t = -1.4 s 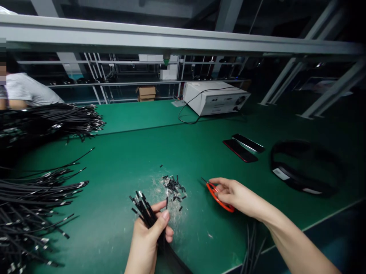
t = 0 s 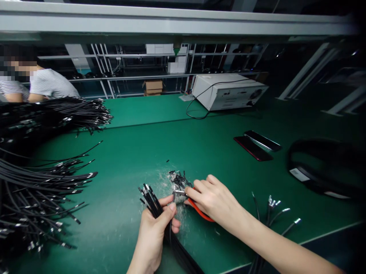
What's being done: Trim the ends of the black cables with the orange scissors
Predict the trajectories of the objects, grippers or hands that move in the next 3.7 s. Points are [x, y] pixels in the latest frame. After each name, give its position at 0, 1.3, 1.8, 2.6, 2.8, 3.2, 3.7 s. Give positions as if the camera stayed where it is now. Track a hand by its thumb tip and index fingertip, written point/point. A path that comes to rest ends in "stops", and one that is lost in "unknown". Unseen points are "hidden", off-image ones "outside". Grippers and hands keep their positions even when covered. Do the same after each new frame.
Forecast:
orange-handled scissors: [196, 205] [187, 190] [189, 197] [195, 207] [191, 209] [189, 205] [191, 202]
left hand: [177, 202]/[174, 196] [175, 202]/[174, 206] [175, 202]/[174, 207] [169, 197]/[170, 197] [170, 198]/[172, 199] [170, 197]/[171, 199] [172, 199]/[171, 194]
right hand: [190, 194]/[192, 195] [174, 184]/[174, 174] [174, 188]/[177, 178] [182, 208]/[184, 196] [178, 207]/[183, 198] [186, 191]/[185, 194] [183, 189]/[185, 192]

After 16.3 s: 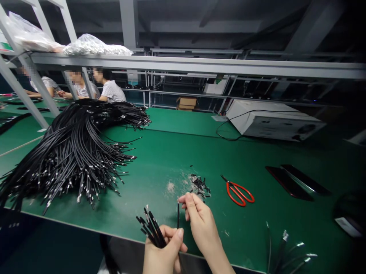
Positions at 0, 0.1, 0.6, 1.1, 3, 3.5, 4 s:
orange-handled scissors: [237, 192] [237, 192] [237, 192] [237, 192] [201, 195] [202, 195] [205, 194]
bundle of black cables: [162, 245] [162, 246] [163, 245] [163, 243] hidden hidden [169, 210]
single black cable: [178, 228] [178, 229] [181, 230] [180, 230] hidden hidden [182, 200]
right hand: [186, 195]/[179, 203] [183, 196]/[179, 203] [181, 200]/[185, 210] [209, 193]/[205, 194] [199, 188]/[194, 188] [208, 187]/[196, 189] [195, 192]/[193, 184]

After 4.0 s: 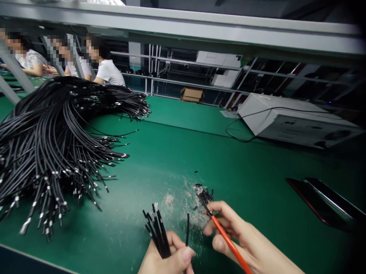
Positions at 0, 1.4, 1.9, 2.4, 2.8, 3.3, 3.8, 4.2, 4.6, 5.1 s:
orange-handled scissors: [224, 235] hidden [234, 226] [227, 249] outside [214, 214] [222, 267] [222, 273] [207, 272] [224, 273]
bundle of black cables: [165, 251] outside outside outside outside outside outside outside outside [168, 263]
single black cable: [187, 242] outside stops
left hand: [191, 244]/[184, 252] outside/[204, 265] outside outside outside [193, 259]/[203, 262] [203, 262]/[197, 254] [201, 258]/[194, 252] [199, 258]/[192, 251] [191, 244]/[189, 241]

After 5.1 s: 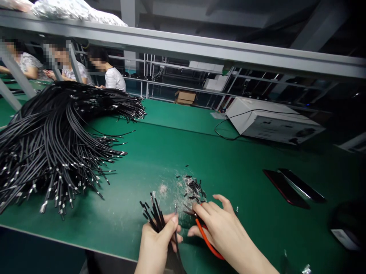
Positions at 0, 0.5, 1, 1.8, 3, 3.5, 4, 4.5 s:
orange-handled scissors: [203, 231] [198, 223] [197, 219] [203, 208] [199, 209] [198, 208] [196, 204] [201, 223]
right hand: [188, 221]/[195, 214] [189, 217]/[194, 212] [196, 205]/[196, 210] [184, 201]/[186, 195] [181, 201]/[183, 191] [180, 201]/[182, 190] [181, 198]/[182, 190] [187, 220]/[196, 212]

